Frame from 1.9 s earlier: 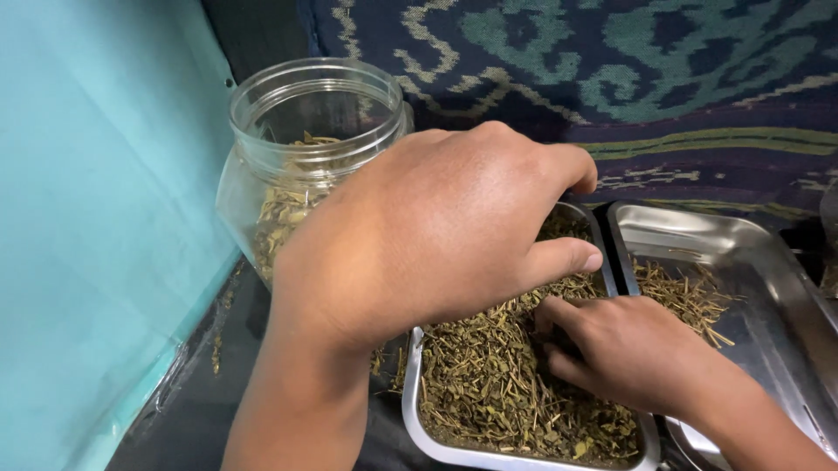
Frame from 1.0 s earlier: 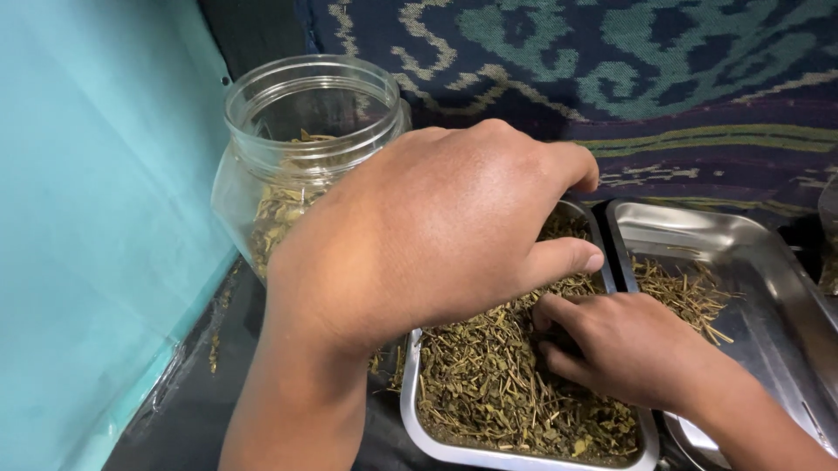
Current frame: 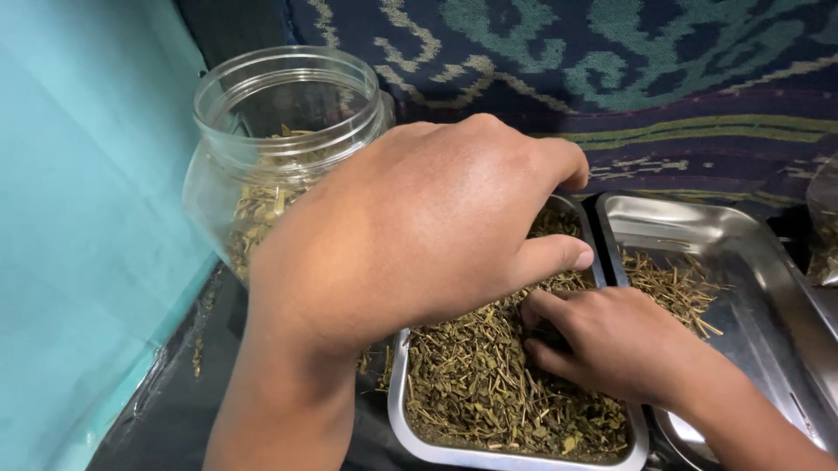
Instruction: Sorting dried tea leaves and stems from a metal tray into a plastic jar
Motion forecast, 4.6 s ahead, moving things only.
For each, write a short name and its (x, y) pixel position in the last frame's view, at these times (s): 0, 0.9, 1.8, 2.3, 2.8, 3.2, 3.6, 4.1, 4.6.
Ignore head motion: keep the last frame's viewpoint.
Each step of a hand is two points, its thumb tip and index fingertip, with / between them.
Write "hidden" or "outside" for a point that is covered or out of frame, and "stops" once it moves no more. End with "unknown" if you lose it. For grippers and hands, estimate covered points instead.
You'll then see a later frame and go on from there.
small dried tea sprig: hidden hidden hidden (600, 267) (615, 269) (613, 270) (598, 263) (653, 253) (699, 244)
left hand: (576, 253)/(558, 192) (590, 274)/(544, 231) (590, 273)/(523, 253) (603, 284)/(538, 268) (617, 292)/(551, 286) (550, 258)/(548, 296) (597, 270)/(541, 276) (536, 263)/(540, 294) (598, 287)/(528, 278)
right hand: (533, 348)/(541, 326) (537, 350)/(544, 321) (587, 284)/(600, 272) (606, 276)/(621, 266) (611, 270)/(632, 266) (609, 276)/(637, 271) (593, 272)/(609, 256) (607, 259)/(615, 256) (701, 261)/(717, 264)

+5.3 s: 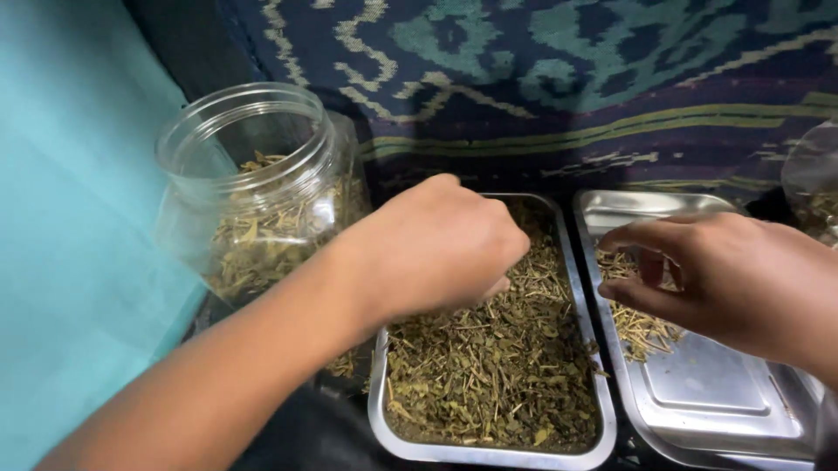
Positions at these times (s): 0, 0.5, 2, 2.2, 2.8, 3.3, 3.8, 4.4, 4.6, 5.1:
curled green tea leaf: hidden hidden (577, 271) (568, 279) (319, 105) (249, 61) (271, 87) hidden hidden hidden
left hand: (486, 263)/(470, 272) (498, 286)/(488, 293) (568, 283)/(533, 284) (554, 281)/(526, 290) (332, 124)/(321, 142) (244, 72)/(238, 83) (245, 103)/(257, 121) (307, 120)/(320, 122) (459, 273)/(449, 218) (467, 316)/(447, 236)
right hand: (612, 291)/(610, 249) (607, 293)/(599, 246) (585, 290)/(584, 270) (577, 295)/(581, 281) (575, 312)/(564, 286) (578, 312)/(565, 284) (577, 314)/(566, 286) (572, 322)/(562, 288) (552, 337)/(544, 293) (522, 348)/(510, 331)

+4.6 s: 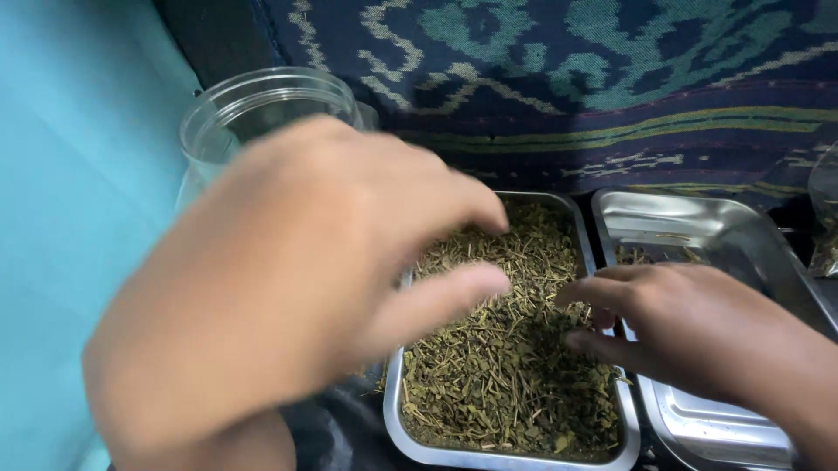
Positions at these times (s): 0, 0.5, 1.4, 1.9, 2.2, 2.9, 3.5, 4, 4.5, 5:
left hand: (504, 283)/(491, 223) (501, 326)/(479, 240) (504, 334)/(492, 369) (506, 236)/(445, 286) (328, 127)/(324, 148) (573, 301)/(559, 352) (577, 310)/(548, 363) (543, 325)/(502, 312) (536, 324)/(472, 318) (591, 322)/(540, 319)
right hand: (572, 345)/(563, 299) (539, 355)/(526, 337) (564, 327)/(566, 315) (568, 302)/(571, 310) (565, 302)/(566, 312) (642, 344)/(640, 319) (645, 376)/(645, 341) (579, 297)/(582, 270) (568, 315)/(577, 309) (587, 304)/(605, 305)

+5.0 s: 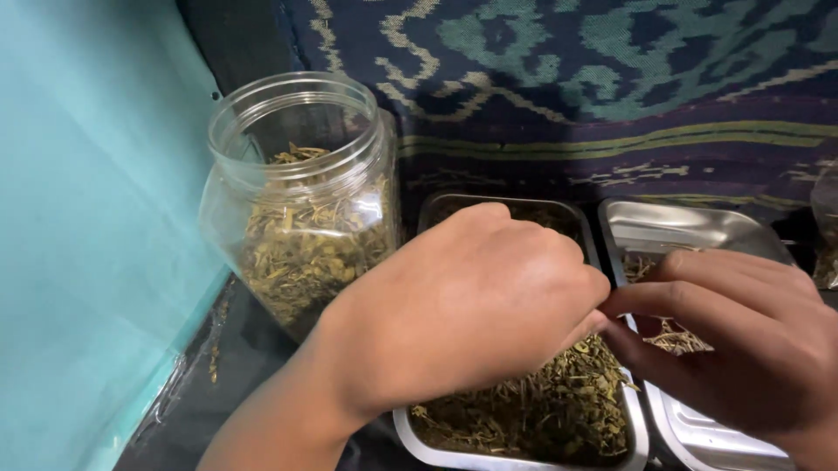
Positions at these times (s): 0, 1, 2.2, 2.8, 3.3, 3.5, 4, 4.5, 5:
left hand: (598, 327)/(548, 324) (389, 110)/(376, 135) (589, 295)/(540, 308) (548, 327)/(500, 301) (546, 327)/(501, 298) (548, 327)/(507, 301) (516, 292)/(514, 330) (552, 328)/(502, 315) (552, 335)/(504, 308)
right hand: (594, 310)/(612, 310) (609, 383)/(604, 369) (605, 304)/(610, 290) (582, 348)/(570, 319) (543, 364)/(561, 357) (563, 323)/(560, 307) (570, 324)/(587, 306) (676, 282)/(693, 297) (645, 318)/(632, 282)

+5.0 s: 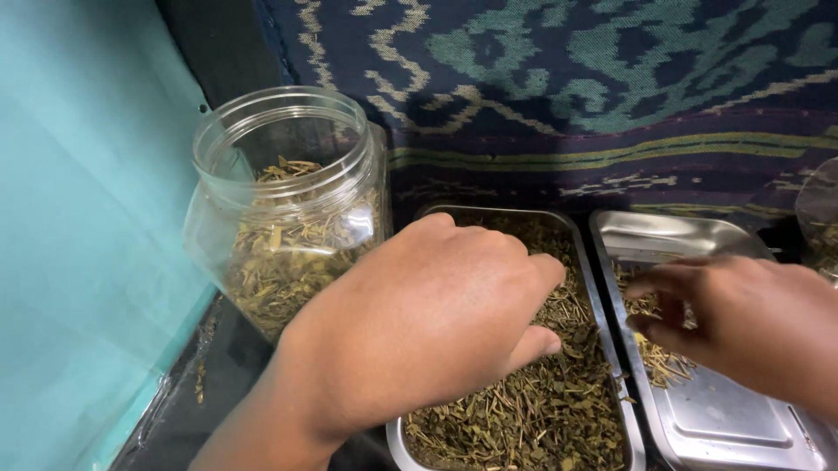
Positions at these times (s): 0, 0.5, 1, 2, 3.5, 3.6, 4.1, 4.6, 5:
dried tea leaf fragment: hidden hidden hidden hidden hidden hidden (543, 315) (556, 320) (518, 265)
left hand: (550, 347)/(501, 320) (549, 349)/(507, 320) (547, 349)/(505, 313) (533, 275)/(511, 303) (517, 277)/(451, 263) (516, 276)/(459, 258) (527, 300)/(466, 288) (554, 335)/(510, 319) (565, 322)/(529, 327)
right hand: (641, 326)/(627, 289) (609, 341)/(575, 323) (597, 334)/(616, 342) (587, 309)/(594, 318) (578, 378)/(570, 376) (573, 373)/(567, 374) (565, 339)/(545, 321) (565, 334)/(569, 320) (580, 336)/(579, 321)

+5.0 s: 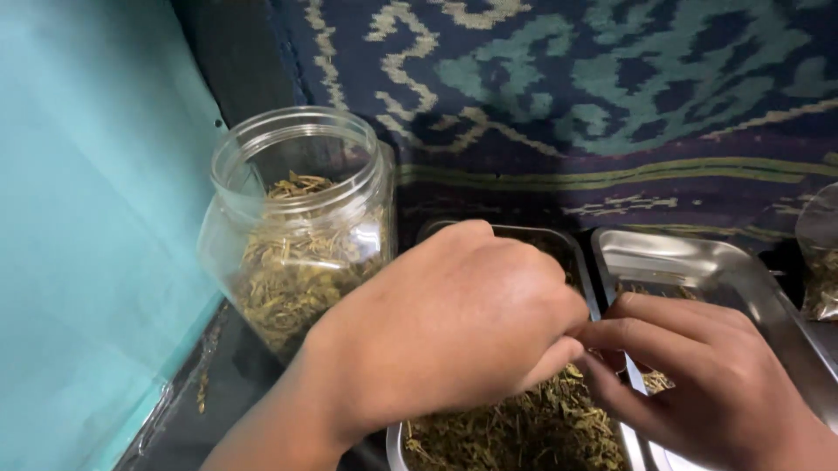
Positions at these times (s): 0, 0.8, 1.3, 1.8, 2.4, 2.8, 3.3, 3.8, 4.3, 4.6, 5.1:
dried tea leaf fragment: (521, 282) (426, 138) hidden hidden hidden hidden hidden hidden hidden hidden hidden
left hand: (566, 341)/(531, 344) (406, 135)/(401, 133) (517, 185)/(499, 164) (509, 293)/(505, 312) (514, 280)/(512, 294) (499, 287)/(505, 305) (515, 302)/(521, 318) (530, 302)/(532, 322) (480, 287)/(494, 305) (483, 309)/(494, 322) (498, 311)/(504, 333)
right hand: (581, 354)/(580, 340) (561, 355)/(566, 343) (557, 361)/(562, 339) (568, 366)/(561, 336) (567, 360)/(567, 346) (563, 362)/(560, 339) (558, 324)/(576, 317) (572, 320)/(580, 327) (555, 340)/(567, 337) (563, 344)/(564, 338) (566, 347)/(572, 338)

